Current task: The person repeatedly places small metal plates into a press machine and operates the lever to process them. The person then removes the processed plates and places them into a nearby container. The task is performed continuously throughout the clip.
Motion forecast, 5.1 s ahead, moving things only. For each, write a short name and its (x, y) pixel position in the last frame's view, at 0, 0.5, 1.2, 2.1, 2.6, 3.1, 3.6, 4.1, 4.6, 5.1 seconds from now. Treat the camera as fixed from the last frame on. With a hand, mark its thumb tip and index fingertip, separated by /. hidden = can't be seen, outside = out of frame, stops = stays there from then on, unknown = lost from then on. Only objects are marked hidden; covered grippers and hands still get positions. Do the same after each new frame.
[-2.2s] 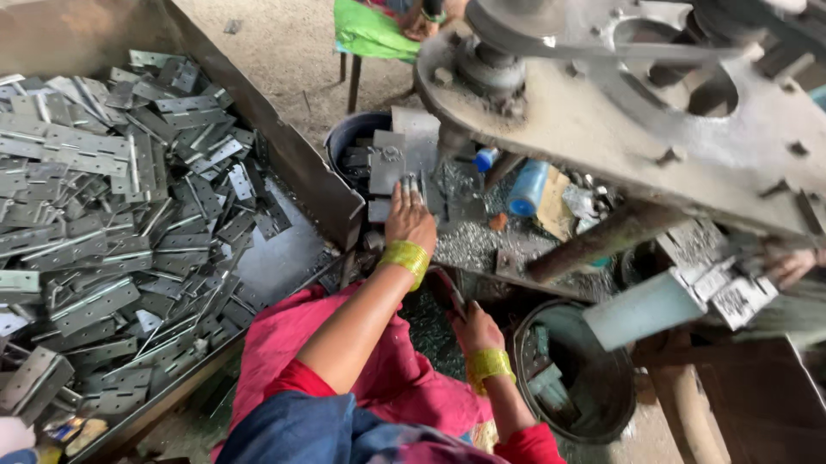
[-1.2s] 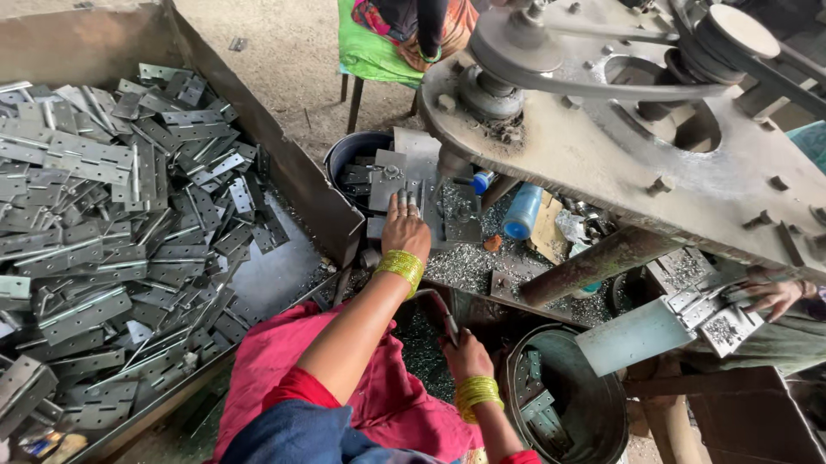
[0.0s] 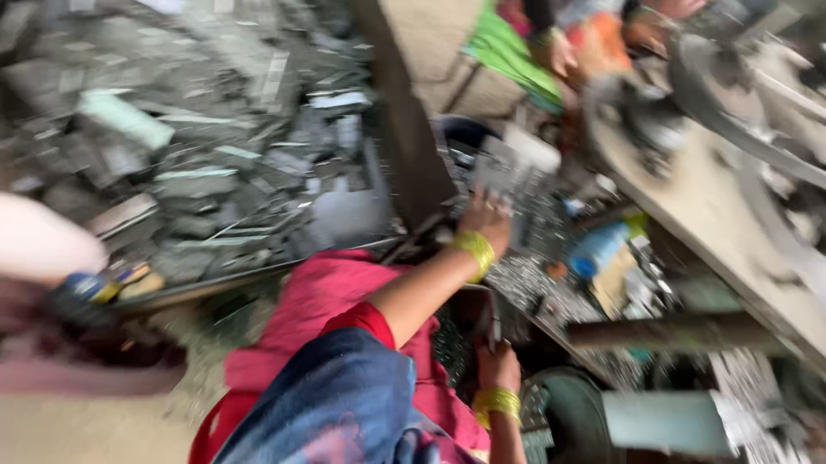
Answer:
curved press lever: (492, 322) (516, 278) (506, 277) (497, 277) (491, 284) (472, 315) (472, 315) (480, 310) (481, 313) (481, 307)
small steel hinge plate: (506, 180) (533, 170) stops
small steel hinge plate: hidden hidden (331, 228) (454, 246) (496, 222) (497, 209) (501, 209) (506, 192) (505, 190) (508, 185)
left hand: (483, 242)/(503, 203) (258, 233)/(239, 197) (330, 245)/(335, 213) (445, 222)/(459, 203) (490, 250)/(476, 234) (488, 238)/(480, 228) (482, 241)/(477, 237) (481, 226)/(482, 218) (487, 223)/(487, 211) (489, 214)/(493, 201)
right hand: (480, 339)/(493, 348) (532, 303)/(548, 310) (517, 303)/(532, 311) (495, 299)/(507, 306) (478, 306)/(502, 295) (465, 336)/(479, 341) (465, 334)/(478, 340) (473, 334)/(485, 339) stops

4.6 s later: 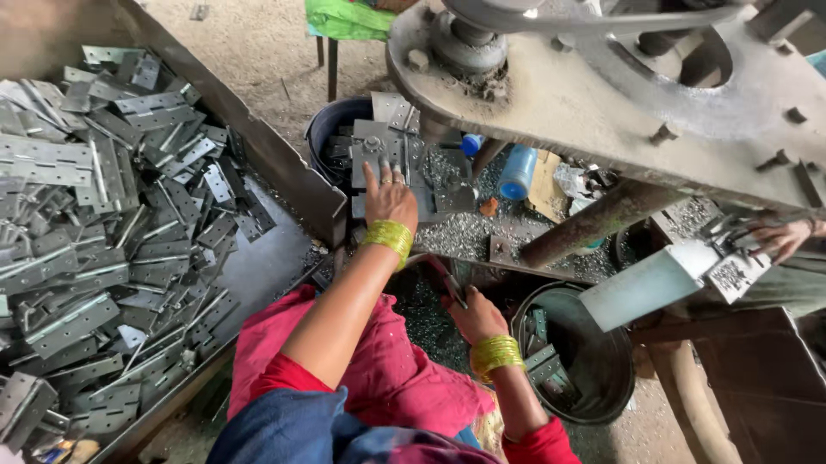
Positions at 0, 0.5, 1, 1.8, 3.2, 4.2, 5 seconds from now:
curved press lever: (447, 278) (443, 273) (444, 276) (437, 248) (451, 272) (448, 274) (446, 283)
small steel hinge plate: (401, 160) (402, 153) (404, 142) (402, 108) (402, 108) hidden hidden
small steel hinge plate: hidden hidden hidden (413, 205) (413, 183) (405, 156) (399, 141)
left hand: (405, 197)/(401, 184) (404, 187)/(402, 171) (406, 176)/(401, 163) (407, 231)/(407, 210) (434, 206)/(409, 194) (412, 187)/(405, 178) (416, 179)/(411, 170)
right hand: (446, 300)/(463, 300) (448, 299)/(464, 297) (448, 294)/(465, 291) (460, 247)/(477, 233) (451, 291)/(466, 282) (455, 296)/(468, 291) (445, 312)/(460, 310)

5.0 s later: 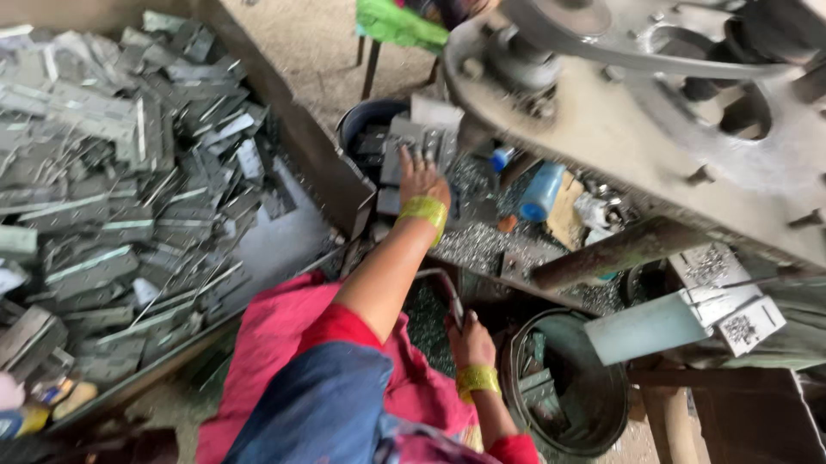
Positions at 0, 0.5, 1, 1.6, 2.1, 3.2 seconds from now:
curved press lever: (450, 294) (471, 263) (473, 230) (456, 240) (451, 250) (448, 295)
small steel hinge plate: hidden hidden hidden (199, 222) (420, 199) (428, 187)
left hand: (438, 187)/(434, 178) (328, 263)/(334, 250) (213, 234)/(194, 216) (215, 242)/(217, 230) (412, 227)/(417, 215) (423, 220)/(420, 220)
right hand: (446, 322)/(460, 323) (485, 293)/(504, 284) (497, 228)/(516, 235) (480, 247)/(493, 253) (463, 266)/(477, 269) (444, 320)/(460, 319)

